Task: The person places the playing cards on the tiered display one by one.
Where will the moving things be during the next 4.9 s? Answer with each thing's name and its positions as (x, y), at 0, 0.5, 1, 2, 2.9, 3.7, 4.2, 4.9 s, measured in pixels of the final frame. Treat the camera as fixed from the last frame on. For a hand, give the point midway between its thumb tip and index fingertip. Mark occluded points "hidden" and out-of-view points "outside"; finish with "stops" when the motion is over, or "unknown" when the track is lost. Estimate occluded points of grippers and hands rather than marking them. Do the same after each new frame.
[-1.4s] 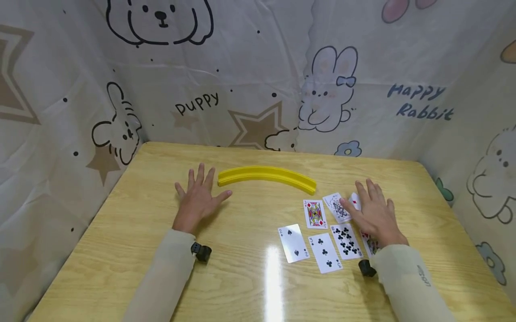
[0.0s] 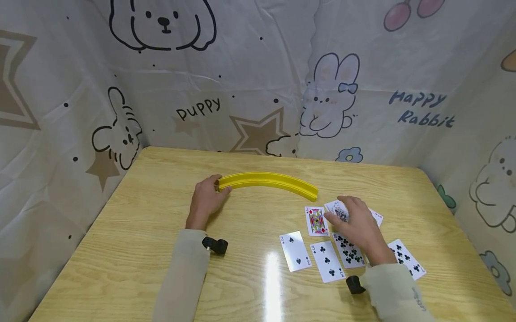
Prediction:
two of spades playing card: (296, 251) (296, 251) (296, 251) (295, 251) (295, 251) (291, 230) (287, 215) (279, 203)
right hand: (328, 204) (312, 213) (299, 226) (293, 235) (294, 232) (296, 217) (294, 207) (286, 196)

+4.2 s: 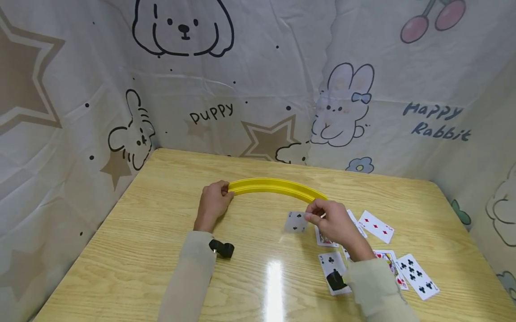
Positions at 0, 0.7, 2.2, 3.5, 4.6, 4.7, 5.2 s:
two of spades playing card: (297, 222) (289, 209) (270, 185) (251, 174) (244, 174) stops
right hand: (304, 214) (296, 203) (276, 180) (256, 168) (249, 166) stops

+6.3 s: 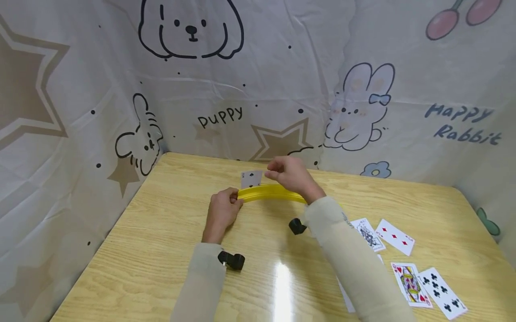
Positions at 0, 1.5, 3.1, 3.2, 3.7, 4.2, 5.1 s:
right hand: (266, 173) (317, 190) (343, 218) (343, 220) (342, 224) (340, 227) (341, 228)

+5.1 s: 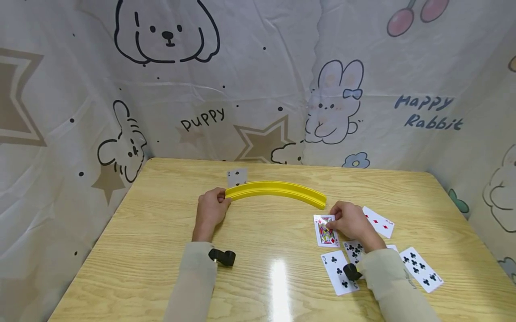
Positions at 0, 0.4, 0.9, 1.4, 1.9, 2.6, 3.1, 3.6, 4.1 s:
jack of diamonds playing card: (327, 231) (326, 229) (324, 224) (322, 219) (317, 210) (305, 198) (297, 194) (288, 191) (280, 189)
right hand: (325, 219) (325, 216) (325, 210) (324, 206) (322, 201) (310, 192) (302, 189) (293, 186) (285, 184)

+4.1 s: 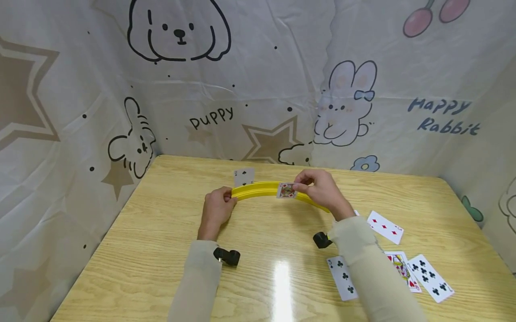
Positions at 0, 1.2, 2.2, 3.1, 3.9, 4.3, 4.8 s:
jack of diamonds playing card: (287, 191) (266, 186) (251, 186) (246, 188) stops
right hand: (293, 185) (271, 181) (257, 181) (252, 183) (249, 184) (250, 182) (259, 181)

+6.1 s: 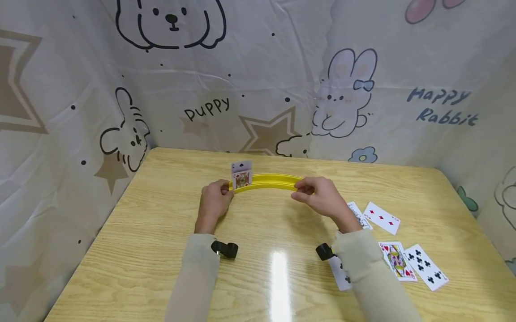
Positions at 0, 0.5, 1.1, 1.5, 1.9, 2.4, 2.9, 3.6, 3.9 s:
right hand: (292, 191) (302, 200) (316, 211) (326, 222) (333, 231) (338, 242) (339, 247) (338, 251) (341, 252)

